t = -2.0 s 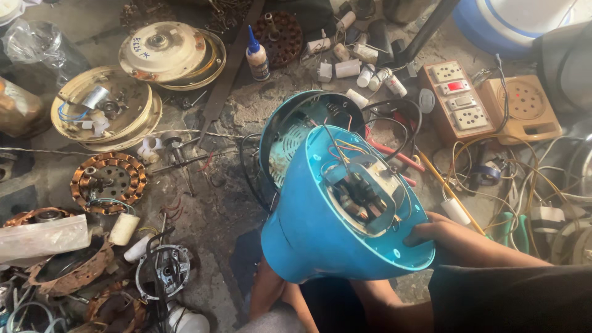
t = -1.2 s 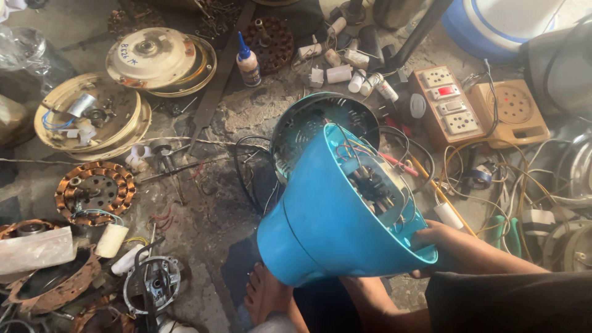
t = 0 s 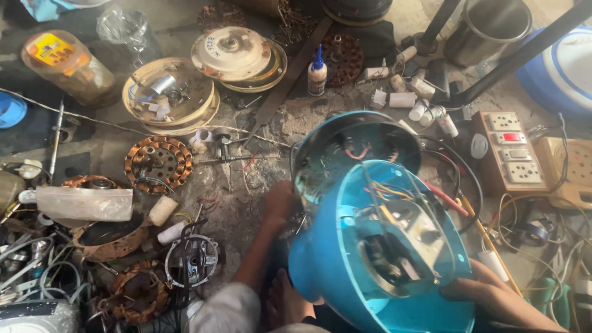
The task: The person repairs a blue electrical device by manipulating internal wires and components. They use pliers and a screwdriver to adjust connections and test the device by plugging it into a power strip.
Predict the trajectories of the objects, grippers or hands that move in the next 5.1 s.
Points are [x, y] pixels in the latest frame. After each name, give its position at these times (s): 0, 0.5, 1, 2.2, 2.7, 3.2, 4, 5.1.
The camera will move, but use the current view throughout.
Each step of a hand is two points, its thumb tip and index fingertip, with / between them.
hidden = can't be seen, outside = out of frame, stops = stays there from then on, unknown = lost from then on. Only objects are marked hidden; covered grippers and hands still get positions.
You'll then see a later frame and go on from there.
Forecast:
blue plastic motor housing: [381, 248] [330, 197] [302, 190] [296, 200] [288, 193] [273, 180] [264, 170] [271, 204]
dark round vented base cover: [353, 148] [338, 107] [309, 111] [280, 108] stops
red-handled combination pliers: [442, 197] [442, 197] [442, 197] [401, 181] [452, 166] [325, 141] [329, 154] [330, 173]
left hand: [298, 186]/[293, 185] [282, 128]/[280, 128] [261, 126]/[258, 129] [291, 175]/[281, 157] [254, 165]/[255, 155] [249, 166]/[262, 155] [241, 167]/[248, 148] [228, 220]/[227, 201]
right hand: [446, 284]/[437, 261] [386, 208]/[375, 190] [352, 196]/[347, 198] [415, 203]/[411, 182] [381, 180]/[362, 153] [333, 141]/[304, 112] [339, 149]/[318, 125] [335, 187]/[327, 159]

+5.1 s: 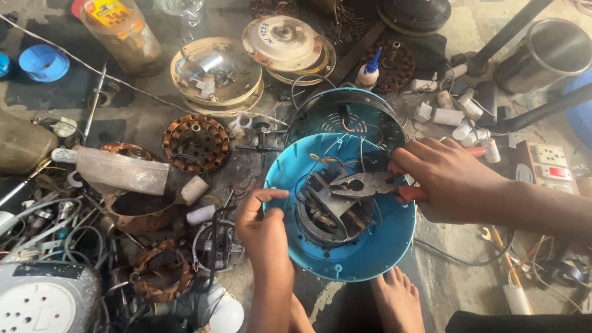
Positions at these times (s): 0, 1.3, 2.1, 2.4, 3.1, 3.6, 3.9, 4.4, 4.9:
blue plastic motor housing: [339, 207] [338, 194] [332, 207] [309, 204] [314, 205] [323, 186] stops
red-handled combination pliers: [388, 183] [460, 131] [473, 162] stops
black rotary switch with blue knob: [370, 160] [370, 160] [370, 160] [370, 160] [363, 159] [366, 147] [365, 148] [353, 153] [354, 160]
left hand: [280, 215]/[283, 196] [244, 208]/[241, 184] [278, 229]/[273, 217] [284, 235]/[277, 221] [287, 243]/[278, 226] [238, 221]/[227, 207] [342, 121]/[348, 97] [351, 124]/[356, 118] [349, 127]/[346, 121]
right hand: [397, 199]/[394, 170] [430, 185]/[423, 158] [408, 204]/[392, 190] [392, 177]/[371, 169] [377, 147]/[371, 138] [382, 139]/[393, 124] [380, 143]/[393, 127] [376, 144]/[361, 141] [364, 146]/[350, 148]

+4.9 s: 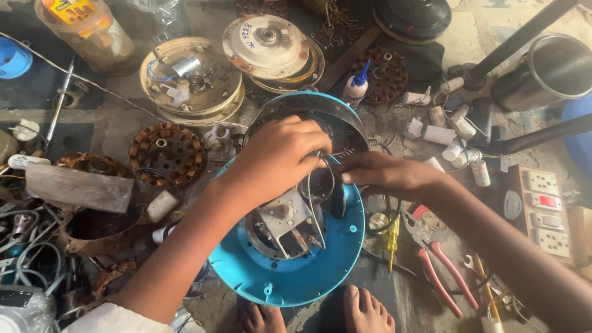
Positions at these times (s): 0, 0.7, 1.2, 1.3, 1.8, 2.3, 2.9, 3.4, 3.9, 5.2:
blue plastic motor housing: [287, 229] [287, 229] [287, 229] [287, 229] [287, 229] [287, 229] [286, 226] [341, 201] [348, 206] [345, 219]
black rotary switch with blue knob: [333, 190] [347, 209] [349, 178] [351, 173] [356, 177] [404, 168] stops
left hand: [323, 163]/[321, 157] [354, 162]/[359, 151] [331, 136]/[341, 122] [326, 145]/[330, 133] [298, 162]/[321, 150] [162, 180]/[168, 171] [250, 225]/[269, 218] [266, 212]/[285, 208] [270, 214]/[290, 210] [294, 245]/[300, 235]
right hand: [343, 178]/[331, 174] [347, 230]/[351, 195] [361, 192]/[356, 161] [367, 184]/[357, 156] [374, 188]/[367, 163] [376, 181]/[363, 169] [371, 205]/[341, 205] [407, 199]/[399, 177] [413, 206]/[403, 189] [413, 214]/[401, 209]

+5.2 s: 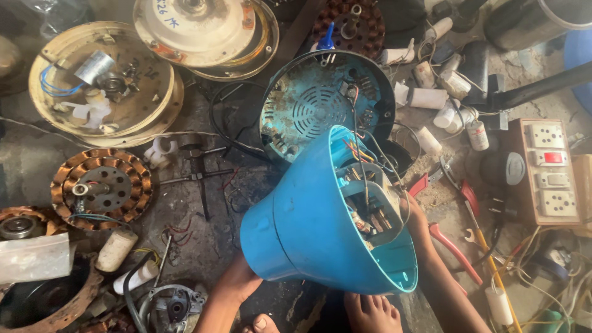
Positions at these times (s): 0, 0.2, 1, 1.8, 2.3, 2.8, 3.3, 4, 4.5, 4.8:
left hand: [275, 253]/[281, 237] [268, 251]/[275, 233] [272, 257]/[269, 237] [271, 257]/[269, 232] [270, 256]/[270, 229] [271, 241]/[278, 232] [269, 246]/[276, 235] [272, 257]/[275, 239] [269, 254]/[274, 238] [261, 248]/[269, 237]

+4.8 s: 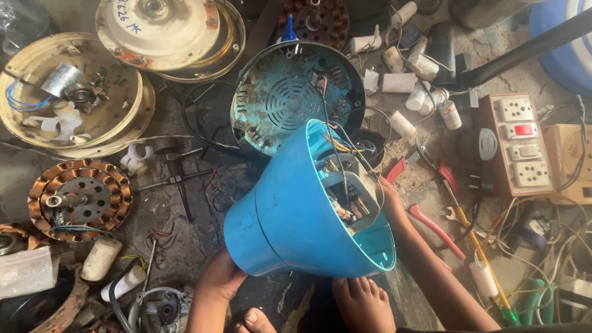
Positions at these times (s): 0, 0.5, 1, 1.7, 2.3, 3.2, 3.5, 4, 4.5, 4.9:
blue plastic motor housing: [307, 204] [308, 205] [288, 198] [266, 238] [262, 235] [273, 224] [272, 225] [271, 232] [256, 237] [227, 244]
yellow tester screwdriver: hidden hidden hidden [381, 203] [360, 206] [368, 160] [367, 162] [349, 168] [314, 190] [245, 230]
left hand: [249, 248]/[256, 236] [259, 262]/[258, 238] [248, 212]/[217, 161] [200, 233]/[219, 187] [219, 233]/[232, 189] [236, 224]/[242, 186] [235, 226]/[240, 188] [224, 239]/[230, 224] [190, 247]/[193, 238] [143, 246]/[131, 232]
right hand: [371, 184]/[362, 177] [371, 185]/[361, 178] [362, 191]/[357, 171] [336, 283]/[337, 256] [470, 150]/[433, 162] [474, 86]/[446, 132] [472, 83]/[444, 129] [456, 53]/[436, 120] [415, 54]/[409, 131] [326, 73]/[341, 143]

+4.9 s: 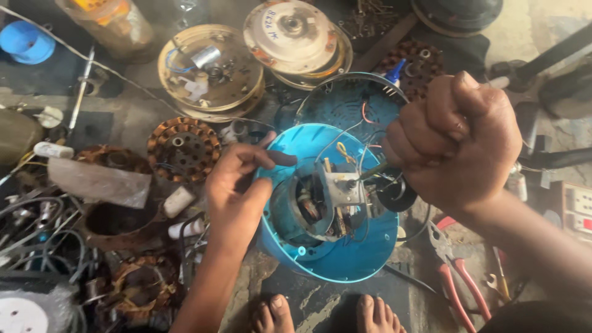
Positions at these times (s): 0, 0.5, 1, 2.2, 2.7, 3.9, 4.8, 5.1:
blue plastic motor housing: [326, 202] [313, 201] [315, 192] [341, 195] [339, 195] [330, 207] [326, 218] [327, 224]
red-handled combination pliers: [451, 268] [451, 268] [460, 264] [384, 233] [382, 228] [371, 245] [372, 250] [361, 272]
yellow tester screwdriver: [379, 168] [457, 128] [409, 292] hidden hidden hidden hidden hidden
left hand: [267, 181]/[269, 165] [248, 182]/[252, 160] [264, 179]/[267, 160] [288, 195]/[296, 182] [281, 198]/[289, 182] [259, 199]/[271, 179] [249, 214]/[260, 191] [252, 214]/[264, 190]
right hand: [473, 81]/[461, 136] [471, 112]/[446, 145] [460, 271]/[483, 248] [420, 274]/[355, 253] [417, 276]/[354, 254] [413, 290]/[369, 284] [440, 287]/[400, 297] [403, 281]/[363, 314]

